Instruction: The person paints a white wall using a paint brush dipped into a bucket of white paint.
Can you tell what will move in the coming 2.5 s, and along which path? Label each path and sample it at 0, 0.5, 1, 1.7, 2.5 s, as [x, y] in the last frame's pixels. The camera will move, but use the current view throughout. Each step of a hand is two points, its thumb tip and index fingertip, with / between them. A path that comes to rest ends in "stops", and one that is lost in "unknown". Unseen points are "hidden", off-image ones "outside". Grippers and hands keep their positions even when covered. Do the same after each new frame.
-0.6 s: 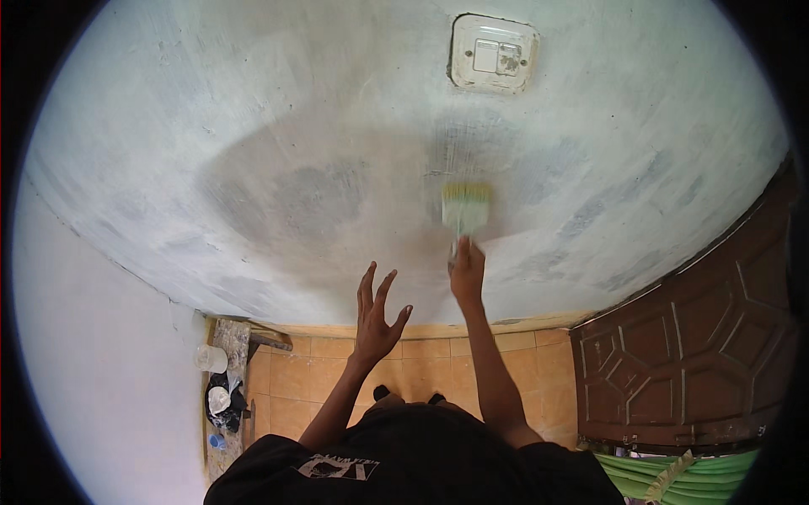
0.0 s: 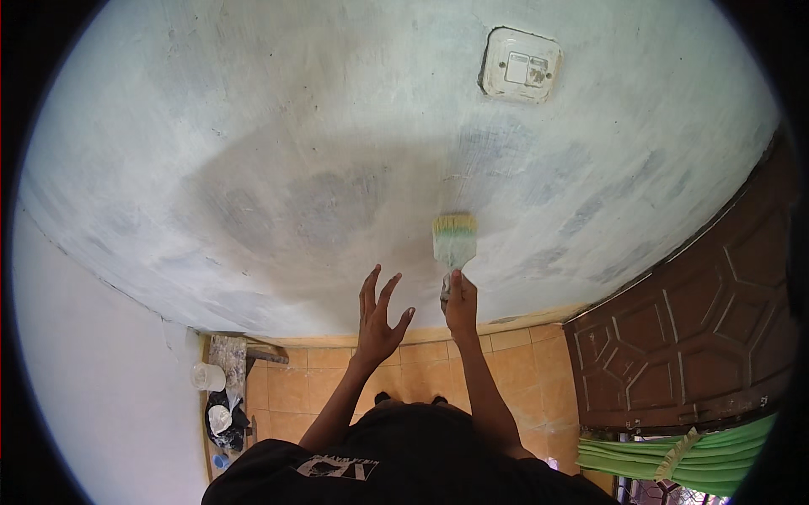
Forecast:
wide paint brush with yellow-green bristles: [455, 244] [450, 240] [426, 260] [412, 184] [402, 263]
left hand: [411, 308]/[401, 274] [395, 303]/[386, 269] [375, 306]/[366, 275] [361, 312]/[349, 282] [365, 310]/[353, 284]
right hand: [462, 261]/[452, 282] [452, 260]/[442, 283] [429, 279]/[421, 301] [414, 224]/[407, 251] [410, 280]/[404, 300]

